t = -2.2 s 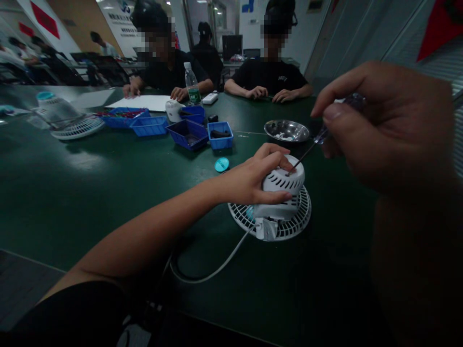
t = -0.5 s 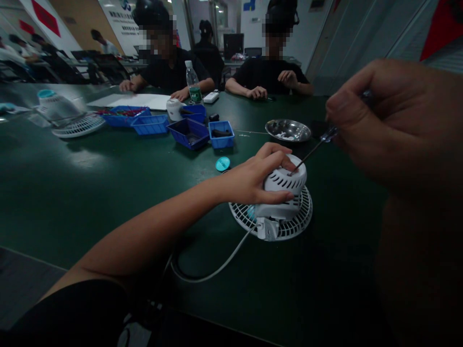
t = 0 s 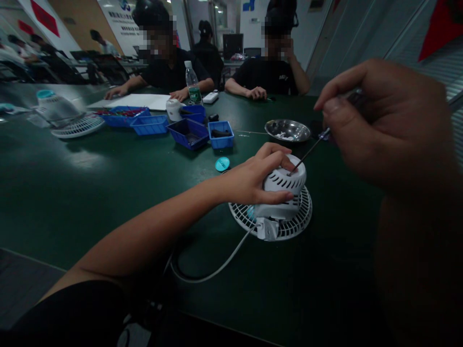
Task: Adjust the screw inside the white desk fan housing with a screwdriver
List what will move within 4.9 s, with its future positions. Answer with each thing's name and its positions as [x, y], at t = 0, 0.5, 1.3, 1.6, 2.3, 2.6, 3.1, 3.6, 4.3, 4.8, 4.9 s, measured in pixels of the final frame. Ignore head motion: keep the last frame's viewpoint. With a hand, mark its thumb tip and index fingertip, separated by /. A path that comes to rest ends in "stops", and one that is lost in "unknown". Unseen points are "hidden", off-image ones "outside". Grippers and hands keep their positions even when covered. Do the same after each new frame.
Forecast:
clear-handled screwdriver: [326, 133] [324, 132] [319, 134] [322, 134] [323, 135] [328, 135] [329, 133] [316, 129] stops
right hand: [322, 108]/[311, 114] [319, 109]/[302, 93] [312, 111]/[296, 106] [320, 116]/[297, 111] [315, 111]/[305, 109] [323, 115]/[304, 101] [326, 110]/[317, 95] [317, 112]/[313, 84] [308, 110]/[317, 86] [314, 107]/[333, 86] [303, 115]/[331, 83]

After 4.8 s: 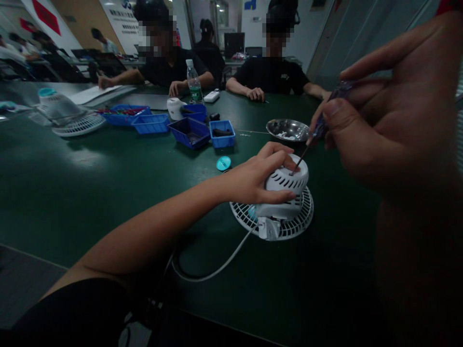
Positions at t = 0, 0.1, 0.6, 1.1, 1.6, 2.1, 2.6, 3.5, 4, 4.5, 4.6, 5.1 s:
clear-handled screwdriver: [318, 128] [318, 128] [319, 129] [323, 132] [322, 128] [325, 128] [319, 126] [334, 129] [332, 134] [324, 130] [324, 130] [332, 124]
left hand: [295, 204]/[296, 173] [295, 204]/[296, 172] [295, 204]/[295, 172] [294, 199]/[293, 171] [295, 196]/[293, 169] [296, 193]/[292, 175] [299, 195]/[291, 175] [298, 194]/[295, 176] stops
right hand: [318, 106]/[338, 84] [307, 114]/[337, 82] [317, 113]/[324, 83] [307, 115]/[307, 105] [320, 111]/[320, 85] [325, 109]/[320, 92] [311, 116]/[302, 98] [340, 103]/[312, 97] [329, 116]/[320, 108] [320, 119]/[323, 98] [325, 112]/[319, 95] [331, 102]/[324, 75]

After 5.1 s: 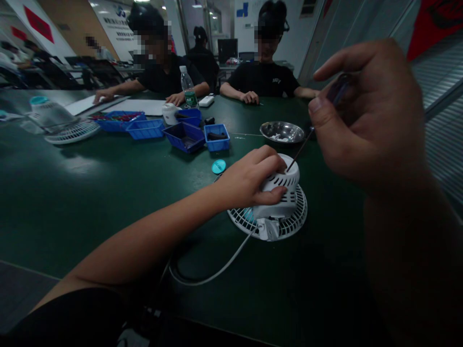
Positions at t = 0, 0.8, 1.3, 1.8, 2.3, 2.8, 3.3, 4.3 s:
clear-handled screwdriver: [315, 125] [308, 130] [310, 132] [311, 140] [310, 136] [309, 136] [312, 137] [311, 133]
right hand: [313, 105]/[305, 80] [303, 108]/[294, 97] [301, 111]/[300, 107] [305, 118]/[299, 117] [305, 118]/[294, 106] [296, 120]/[298, 112] [304, 113]/[293, 113] [306, 110]/[290, 102]

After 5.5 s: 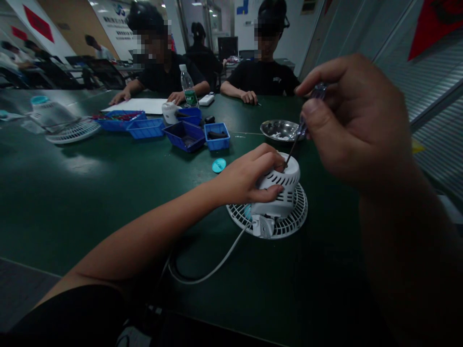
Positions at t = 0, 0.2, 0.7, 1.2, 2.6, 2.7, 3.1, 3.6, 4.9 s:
clear-handled screwdriver: [302, 128] [305, 131] [308, 134] [310, 132] [303, 130] [303, 129] [310, 133] [314, 134] [311, 131]
right hand: [301, 110]/[290, 100] [297, 110]/[290, 103] [298, 109]/[294, 109] [301, 109]/[288, 108] [291, 116]/[286, 102] [300, 113]/[286, 103] [302, 110]/[292, 107] [300, 103]/[294, 114] [307, 106]/[291, 84]

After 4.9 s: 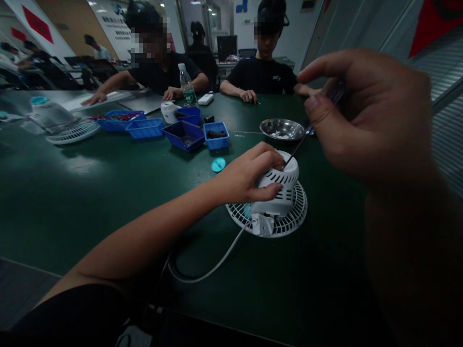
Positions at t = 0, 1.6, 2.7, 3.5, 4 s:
clear-handled screwdriver: [311, 128] [309, 129] [323, 124] [332, 121] hidden
round turquoise knob: [218, 165] [218, 165] hidden [221, 164] [238, 139]
left hand: [282, 191]/[281, 170] [283, 191]/[284, 172] [255, 143]/[250, 144] [224, 170]/[225, 159] [241, 149]/[248, 129]
right hand: [307, 103]/[291, 80] [305, 115]/[296, 98] [322, 107]/[311, 88] [338, 95]/[320, 73] [298, 141]/[285, 133]

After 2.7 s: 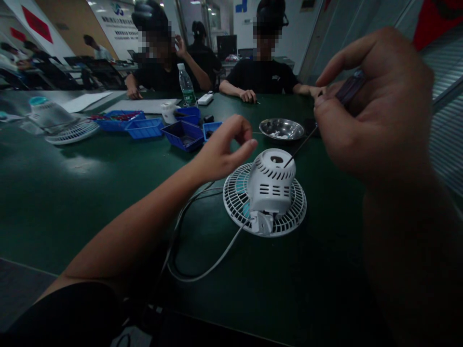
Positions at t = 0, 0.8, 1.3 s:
clear-handled screwdriver: [321, 121] [330, 119] hidden
round turquoise knob: hidden [220, 163] [238, 138]
left hand: [254, 142]/[249, 142] [223, 169]/[224, 159] [240, 148]/[247, 128]
right hand: [320, 104]/[309, 85] [336, 93]/[318, 71] [297, 139]/[284, 131]

